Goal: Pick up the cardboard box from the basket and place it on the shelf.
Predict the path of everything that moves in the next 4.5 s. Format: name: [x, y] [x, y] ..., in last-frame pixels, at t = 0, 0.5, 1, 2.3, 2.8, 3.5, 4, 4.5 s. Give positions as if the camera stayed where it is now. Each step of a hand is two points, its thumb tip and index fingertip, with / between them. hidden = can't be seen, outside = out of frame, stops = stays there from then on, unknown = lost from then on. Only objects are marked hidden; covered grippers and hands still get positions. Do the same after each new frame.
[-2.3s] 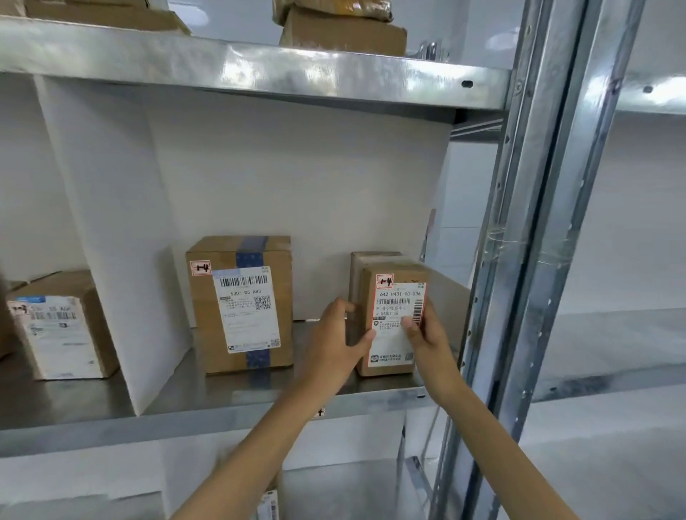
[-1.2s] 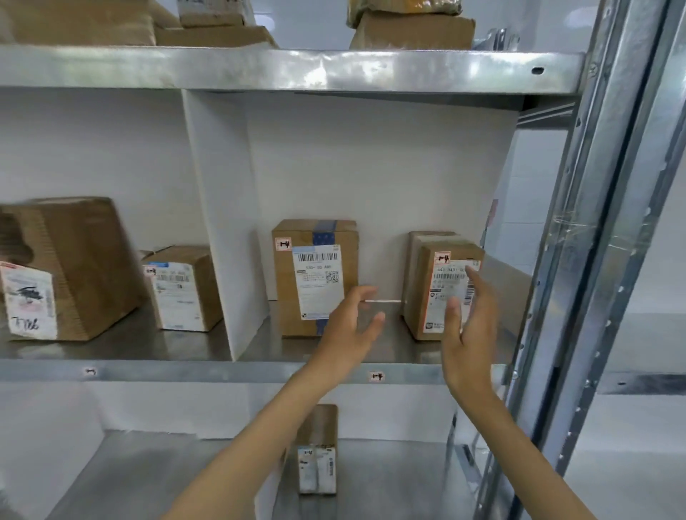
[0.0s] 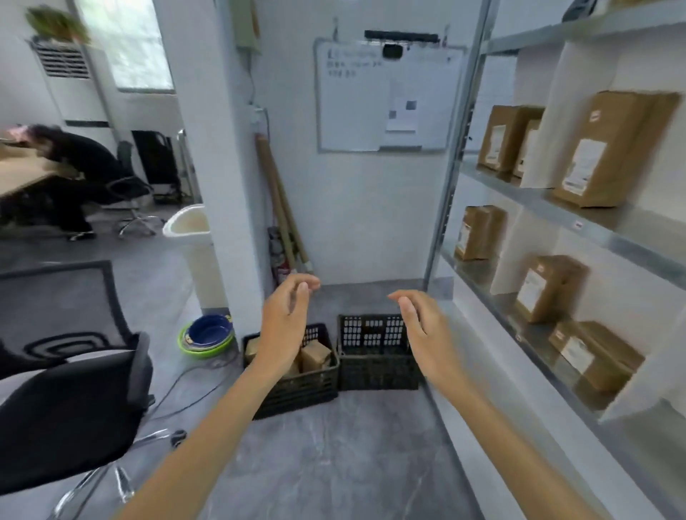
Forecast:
cardboard box with green striped tape: hidden [276, 362] [276, 362] [276, 362] [276, 365] [273, 256] [287, 164] [294, 127]
left hand: [306, 282]/[321, 284] [268, 265]/[282, 261] [254, 269]/[264, 265] [245, 312]/[249, 311] [266, 381]/[260, 381] [256, 272]/[262, 266] [274, 166]/[271, 170] [282, 135]/[275, 134]
right hand: [402, 297]/[386, 298] [344, 261]/[335, 266] [318, 266]/[312, 271] [286, 311]/[281, 314] [277, 363]/[286, 361] [286, 255]/[286, 248] [304, 167]/[304, 162] [306, 142]/[322, 136]

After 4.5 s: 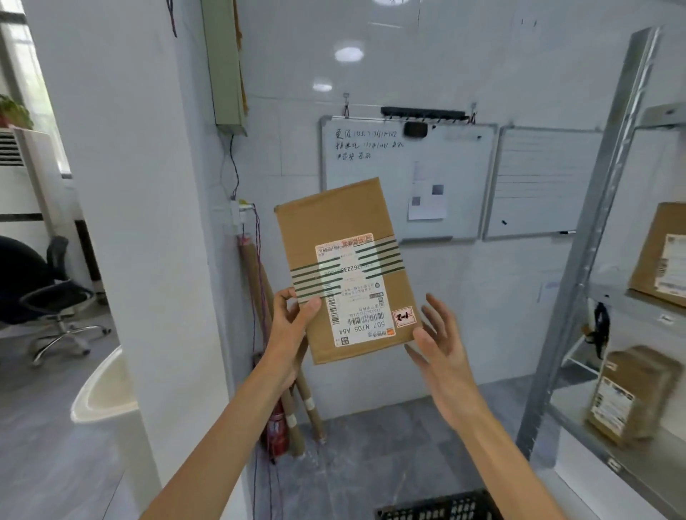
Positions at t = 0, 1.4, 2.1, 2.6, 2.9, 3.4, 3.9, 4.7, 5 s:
cardboard box with green striped tape: [347, 270] [478, 330] [612, 370] outside outside hidden hidden hidden hidden
left hand: [332, 301]/[307, 292] [444, 330]/[404, 310] [552, 360]/[545, 353] [627, 444]/[624, 420] outside outside outside outside outside
right hand: [410, 332]/[421, 295] [521, 359]/[530, 332] [657, 366]/[685, 349] outside outside unknown

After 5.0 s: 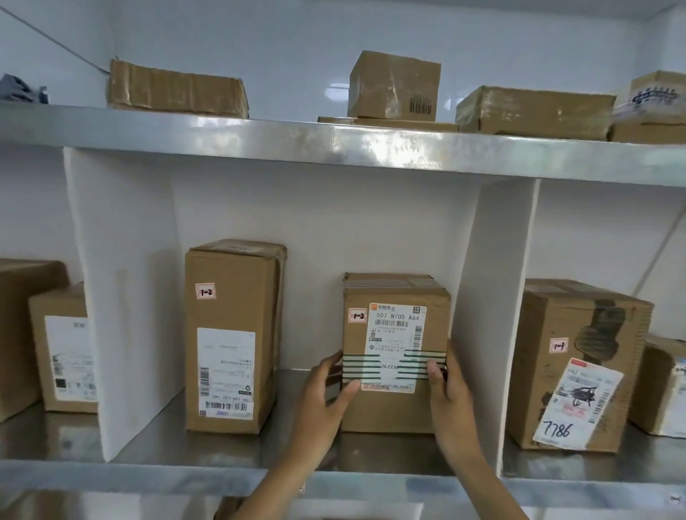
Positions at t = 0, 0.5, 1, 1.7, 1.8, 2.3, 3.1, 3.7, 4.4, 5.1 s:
cardboard box with green striped tape: [394, 355] [393, 338] [383, 329] stops
left hand: [358, 382]/[348, 354] [355, 385]/[336, 359] outside unknown
right hand: [428, 358]/[429, 333] [423, 376]/[430, 353] outside/[351, 497] unknown

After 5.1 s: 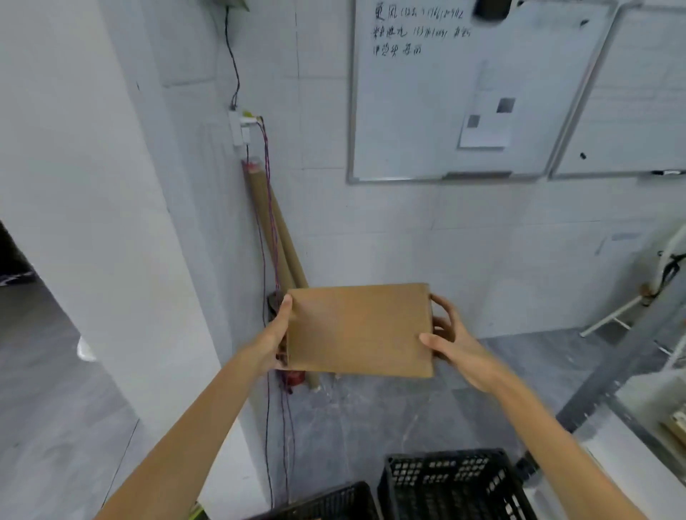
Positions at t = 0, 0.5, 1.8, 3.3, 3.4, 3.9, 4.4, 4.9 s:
long cardboard box with scribbled label: [359, 330] [386, 289] [445, 304] [534, 283] [559, 297] [665, 369] outside outside
left hand: [289, 294]/[307, 326] [324, 288]/[319, 286] [343, 266]/[362, 270] [539, 340]/[500, 294] [576, 363]/[520, 303] [637, 327]/[637, 344] outside outside
right hand: [416, 336]/[427, 294] [491, 272]/[465, 260] [600, 283]/[556, 283] [593, 262]/[611, 221] [616, 280]/[641, 239] outside outside unknown

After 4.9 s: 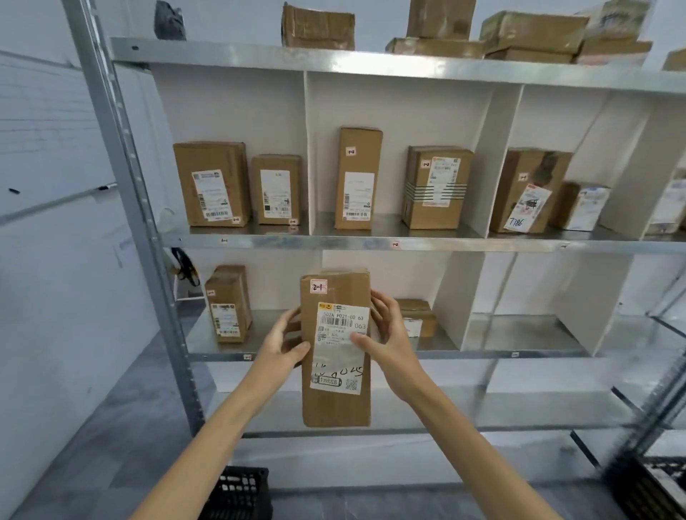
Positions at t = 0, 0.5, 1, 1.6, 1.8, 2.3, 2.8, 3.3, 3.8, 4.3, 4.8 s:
long cardboard box with scribbled label: [337, 348] [324, 345] [277, 308] [272, 299] [277, 303] [280, 307] stops
left hand: [310, 341]/[306, 305] [301, 349]/[301, 323] [248, 286]/[261, 292] [252, 281]/[256, 283] [257, 283]/[257, 288] [263, 284]/[261, 288] [264, 278]/[263, 283] [248, 278]/[258, 285] [172, 349]/[195, 352] outside outside
right hand: [351, 336]/[366, 294] [339, 342]/[351, 284] [287, 293]/[293, 272] [280, 283]/[286, 275] [283, 283]/[289, 275] [289, 287]/[293, 277] [290, 282]/[298, 274] [289, 276]/[298, 268] [225, 334]/[217, 328] outside outside

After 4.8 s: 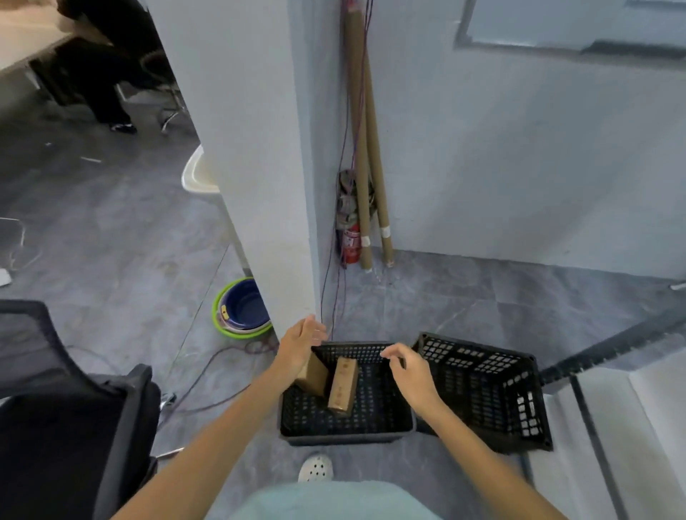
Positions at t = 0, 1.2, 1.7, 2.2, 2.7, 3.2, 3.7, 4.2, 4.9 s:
flat cardboard box with red characters: [343, 386] [343, 384] [370, 342] [433, 131] [493, 68] [511, 96] [668, 172] outside hidden
left hand: [312, 316]/[326, 331] [336, 396]/[333, 392] [358, 360]/[357, 356] [425, 153]/[428, 143] [459, 114]/[438, 59] [470, 128]/[457, 65] [601, 195]/[600, 133] outside unknown
right hand: [391, 358]/[381, 357] [344, 391]/[350, 385] [377, 355]/[380, 345] [422, 161]/[449, 155] [524, 111]/[541, 85] [537, 170]/[553, 108] outside outside unknown

